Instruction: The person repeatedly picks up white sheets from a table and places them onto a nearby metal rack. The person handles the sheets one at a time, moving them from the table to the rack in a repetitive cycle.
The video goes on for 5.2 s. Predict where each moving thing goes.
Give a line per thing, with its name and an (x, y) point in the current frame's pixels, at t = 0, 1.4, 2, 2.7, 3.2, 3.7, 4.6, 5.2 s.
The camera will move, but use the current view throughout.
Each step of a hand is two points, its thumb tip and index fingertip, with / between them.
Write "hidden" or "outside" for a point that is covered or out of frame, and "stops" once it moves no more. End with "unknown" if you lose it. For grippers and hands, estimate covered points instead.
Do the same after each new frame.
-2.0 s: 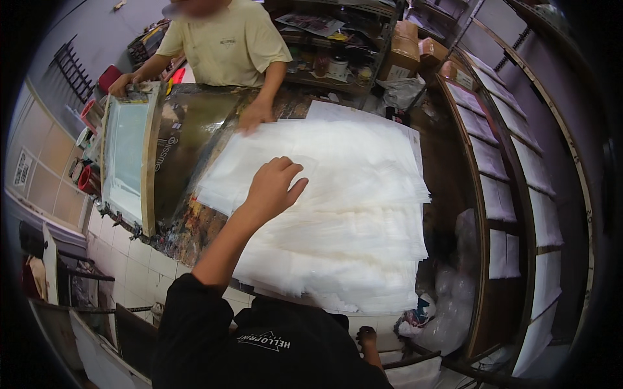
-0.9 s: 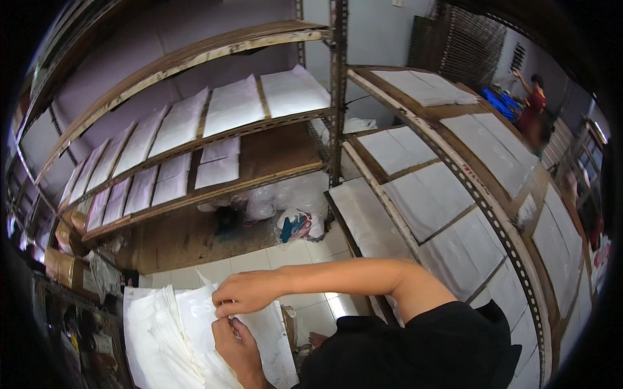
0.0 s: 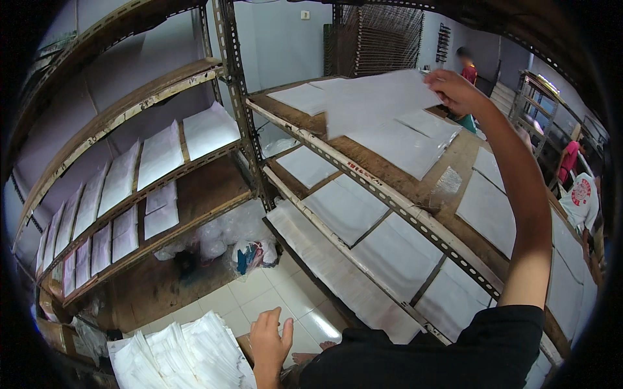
white translucent plastic sheet: (375, 100) (411, 119) stops
white translucent plastic sheet: hidden hidden hidden hidden hidden hidden outside (223, 305)
left hand: (291, 323)/(280, 310) (303, 334)/(293, 326) (276, 376)/(269, 377) outside outside outside outside (274, 374)/(258, 362)
right hand: (428, 82)/(425, 84) (417, 86)/(419, 88) (183, 337)/(160, 333) (324, 330)/(324, 326) (302, 332)/(302, 331) (326, 328)/(325, 327) (233, 359)/(221, 347) (234, 229)/(231, 223)

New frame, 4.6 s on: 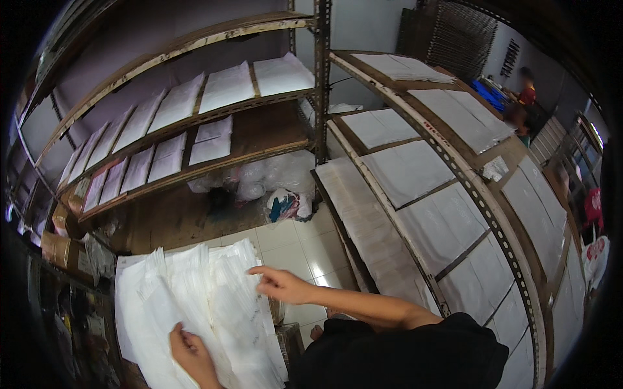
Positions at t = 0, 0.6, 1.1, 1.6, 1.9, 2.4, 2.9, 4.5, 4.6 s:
white translucent plastic sheet: (164, 311) (304, 202) (458, 111) (452, 117) (450, 117) (451, 119) hidden hidden hidden
left hand: (186, 336)/(181, 326) (300, 309)/(290, 293) (304, 308)/(295, 295) (309, 308)/(302, 295) (311, 309)/(303, 297) (312, 311)/(305, 298) (302, 316)/(291, 305) (201, 383)/(193, 383) (196, 382)/(188, 382)
right hand: (258, 289)/(249, 274) (313, 150)/(310, 146) (491, 106)/(492, 107) (487, 126)/(489, 127) (486, 128)/(489, 130) (484, 126)/(489, 127) (319, 67)/(326, 72) (345, 296)/(342, 295) (346, 294)/(343, 294)

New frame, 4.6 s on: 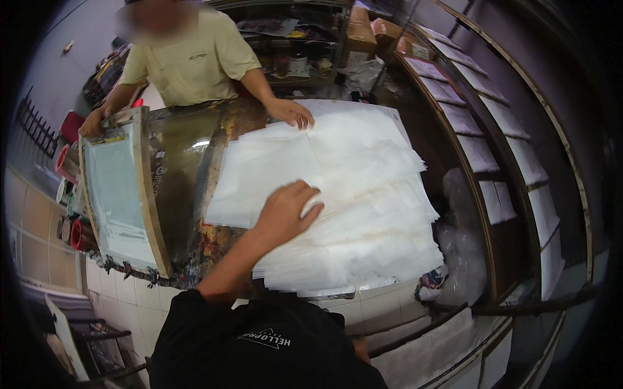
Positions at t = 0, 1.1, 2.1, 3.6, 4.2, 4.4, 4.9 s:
white translucent plastic sheet: (284, 160) (435, 226) hidden hidden hidden hidden hidden
left hand: (320, 206)/(317, 194) (383, 254)/(397, 250) (346, 363)/(356, 360) (321, 365)/(329, 361) (318, 367)/(327, 363) (317, 370)/(324, 365) (315, 344)/(320, 335)
right hand: (350, 334)/(350, 331) (403, 279)/(415, 262) unknown

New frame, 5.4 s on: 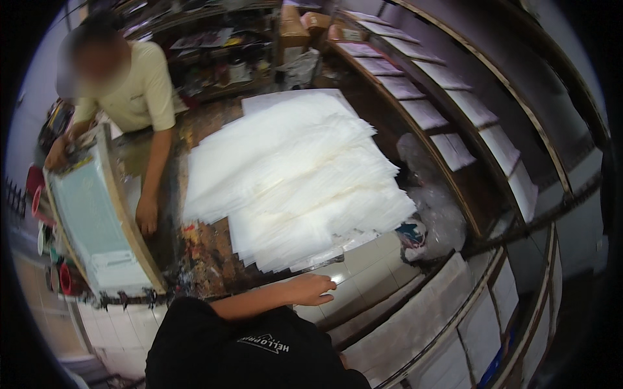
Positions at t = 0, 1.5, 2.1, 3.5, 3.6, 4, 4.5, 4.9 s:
white translucent plastic sheet: (131, 194) (246, 163) (361, 203) outside stops
left hand: (332, 299)/(332, 291) (261, 187)/(259, 185) (357, 246)/(355, 245) (383, 325)/(391, 323) (382, 326)/(390, 323) (379, 322)/(386, 319) (377, 320)/(380, 313) (344, 275)/(341, 267)
right hand: (336, 342)/(333, 346) (349, 317)/(348, 319) (377, 251)/(382, 236) unknown

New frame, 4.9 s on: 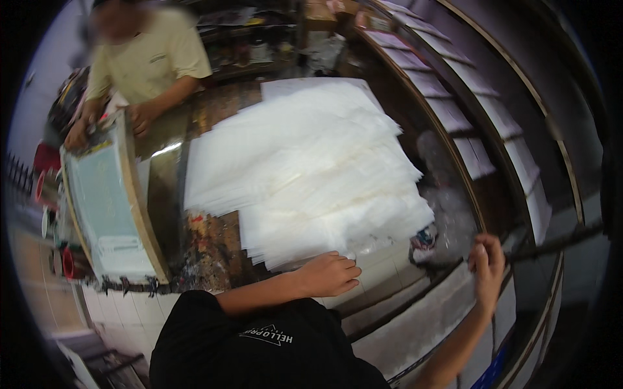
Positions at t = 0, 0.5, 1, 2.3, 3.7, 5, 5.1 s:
white translucent plastic sheet: (142, 180) (142, 180) (142, 180) (387, 228) hidden hidden hidden
left hand: (356, 284)/(354, 275) (322, 250)/(318, 243) (325, 221)/(323, 206) (402, 289)/(409, 280) (297, 379)/(304, 375) (300, 317)/(303, 309) (296, 304)/(299, 295)
right hand: (477, 246)/(476, 243) (345, 317)/(344, 323) (368, 301)/(367, 301) (430, 261)/(429, 259) unknown

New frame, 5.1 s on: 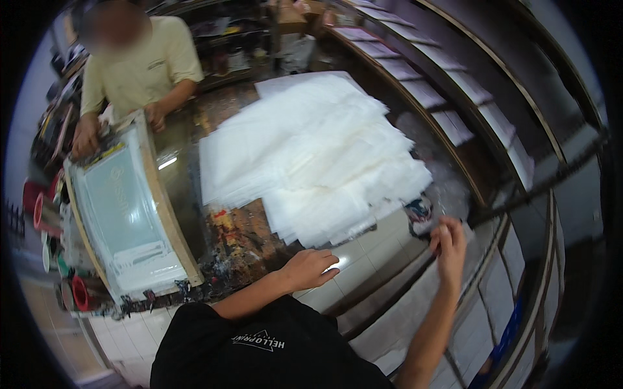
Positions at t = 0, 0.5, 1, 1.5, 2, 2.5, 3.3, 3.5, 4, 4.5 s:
white translucent plastic sheet: hidden (151, 181) (151, 181) (246, 165) (246, 159) (381, 206) hidden outside outside hidden
left hand: (336, 272)/(335, 264) (321, 258)/(316, 249) (339, 230)/(335, 217) (294, 175)/(290, 156) (295, 162)/(289, 161) (390, 246)/(392, 243) (401, 323)/(402, 322) (387, 341)/(388, 341) (378, 345)/(379, 344) (383, 340)/(385, 339)
right hand: (440, 229)/(437, 223) (347, 312)/(347, 314) (369, 297)/(368, 297) (356, 309)/(356, 309) (355, 286)/(353, 289) (404, 228)/(398, 228) unknown

